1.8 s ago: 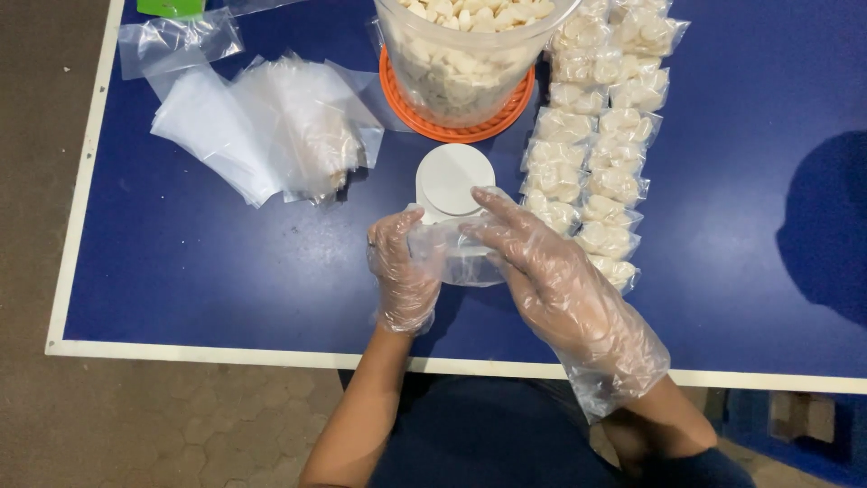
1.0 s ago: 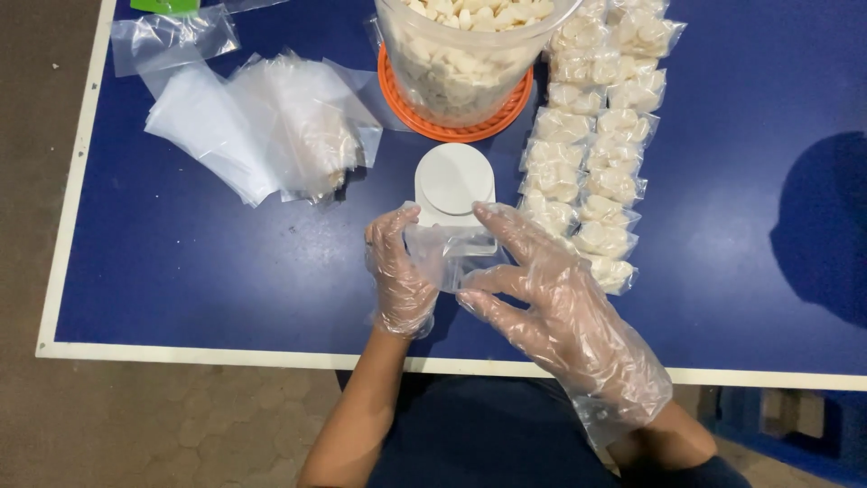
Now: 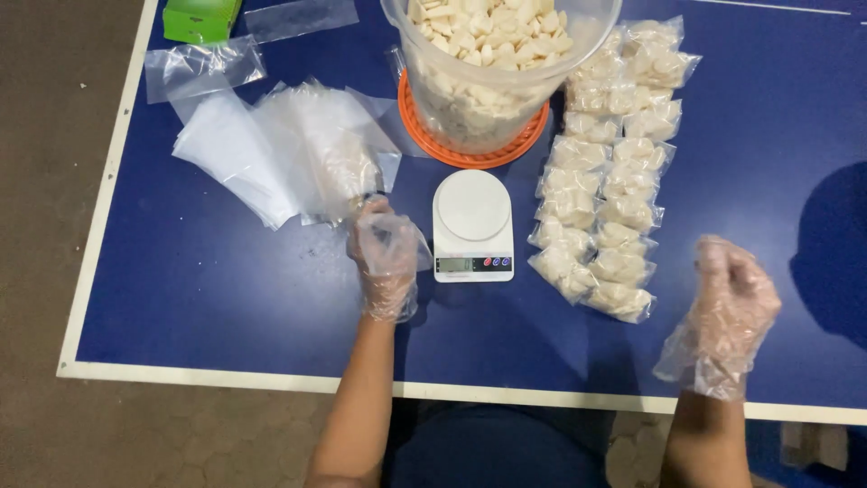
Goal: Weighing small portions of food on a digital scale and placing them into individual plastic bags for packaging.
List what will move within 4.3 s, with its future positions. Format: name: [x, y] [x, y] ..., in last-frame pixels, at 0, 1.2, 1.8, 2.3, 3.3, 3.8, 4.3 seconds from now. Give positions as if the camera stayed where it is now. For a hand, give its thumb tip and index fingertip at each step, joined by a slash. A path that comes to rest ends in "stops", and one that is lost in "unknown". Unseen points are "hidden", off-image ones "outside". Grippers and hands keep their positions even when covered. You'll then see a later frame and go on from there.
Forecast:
small clear plastic bag: [397, 244] [401, 142] [401, 136] [407, 136] [411, 137] [409, 135] [405, 134]
handful of pale food slices: hidden hidden hidden hidden [457, 36] [408, 79] hidden
left hand: [397, 216]/[386, 209] [415, 159]/[395, 133] [401, 164]/[392, 143] [403, 159]/[395, 138] [406, 157]/[394, 140] [408, 159]/[400, 139] [410, 162]/[382, 140]
right hand: [704, 251]/[698, 252] outside [478, 22]/[478, 22] [463, 6]/[463, 10] [422, 54]/[424, 41] [408, 67]/[406, 56] [390, 29]/[454, 67]

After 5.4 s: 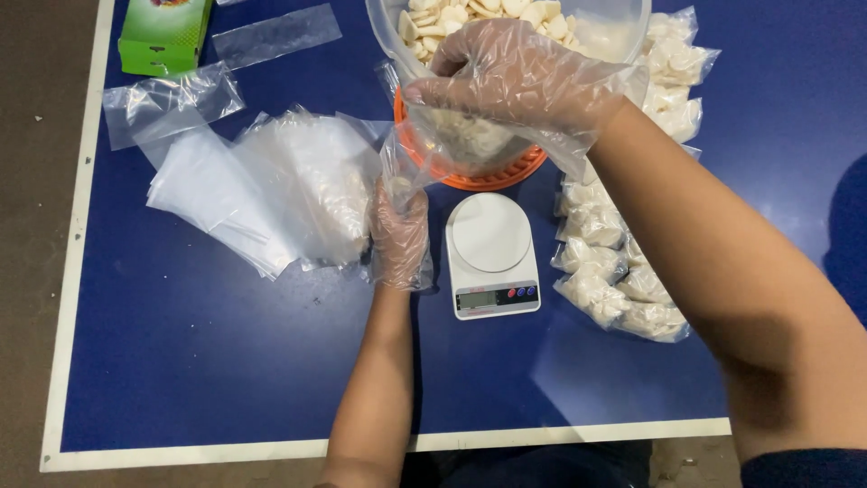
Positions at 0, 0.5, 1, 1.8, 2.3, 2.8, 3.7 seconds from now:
handful of pale food slices: hidden hidden hidden [451, 44] [428, 119] hidden hidden
left hand: [412, 193]/[387, 169] [415, 193]/[398, 178] [418, 193]/[399, 172] [419, 193]/[397, 172] [420, 195]/[401, 174] [427, 197]/[408, 165] [425, 195]/[394, 149]
right hand: [408, 89]/[437, 101] [453, 73]/[471, 94] [472, 94]/[454, 79] [438, 62]/[445, 18] [429, 115]/[431, 103] [429, 132]/[426, 120] [464, 115]/[441, 92]

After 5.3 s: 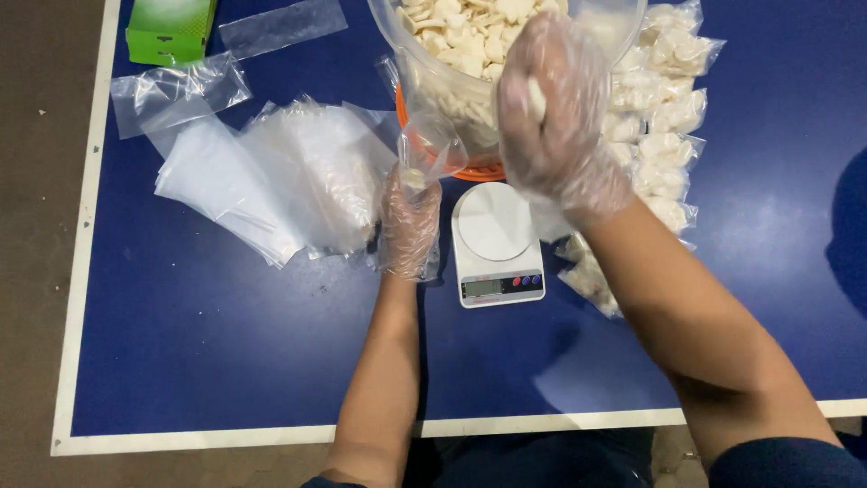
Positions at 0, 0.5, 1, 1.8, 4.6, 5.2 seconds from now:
handful of pale food slices: [535, 99] [434, 140] [427, 147] [422, 157] hidden hidden
right hand: [520, 64]/[507, 81] [445, 148]/[421, 105] [436, 153]/[416, 133] [438, 155]/[434, 139] unknown

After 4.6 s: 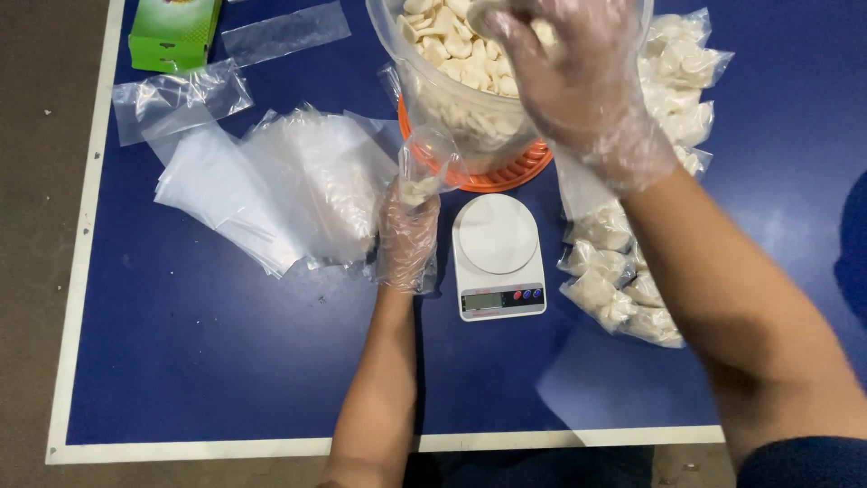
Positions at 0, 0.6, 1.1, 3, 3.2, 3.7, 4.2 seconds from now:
handful of pale food slices: hidden [473, 182] [422, 175] hidden hidden hidden hidden

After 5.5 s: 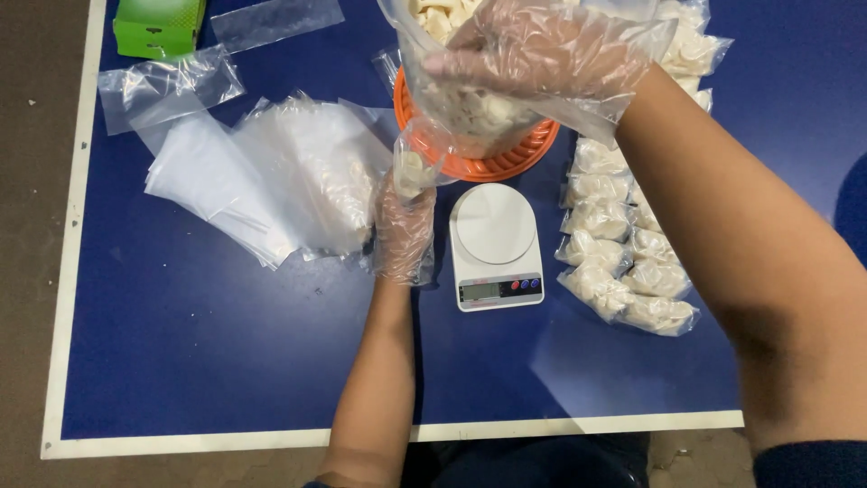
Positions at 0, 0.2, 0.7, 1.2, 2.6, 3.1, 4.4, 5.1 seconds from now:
handful of pale food slices: hidden hidden [452, 26] [457, 24] [424, 173] hidden hidden hidden
right hand: [424, 70]/[446, 74] [454, 33]/[436, 28] [458, 34]/[465, 21] [463, 30]/[470, 30] [497, 19]/[536, 48] [501, 50]/[539, 62] outside [454, 96]/[442, 81]

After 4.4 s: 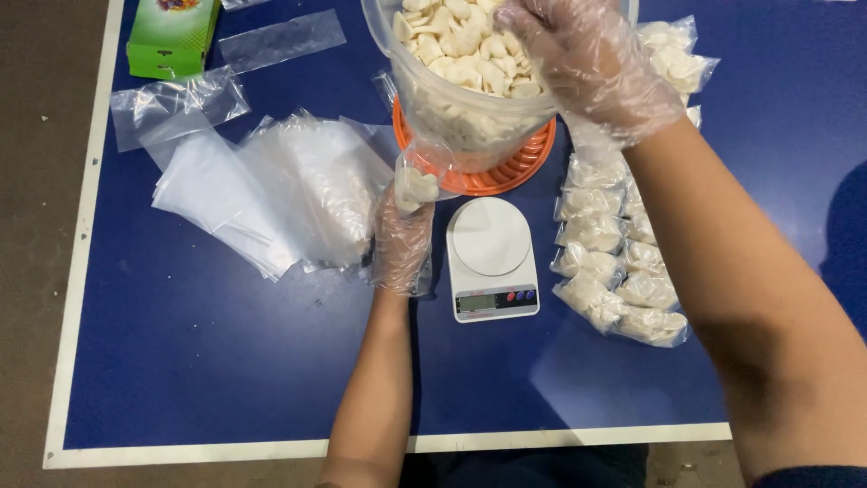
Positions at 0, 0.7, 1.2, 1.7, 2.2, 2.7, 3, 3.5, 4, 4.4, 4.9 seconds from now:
right hand: [507, 16]/[514, 27] [444, 117]/[433, 104] [458, 128]/[437, 50] [463, 88]/[452, 58] unknown

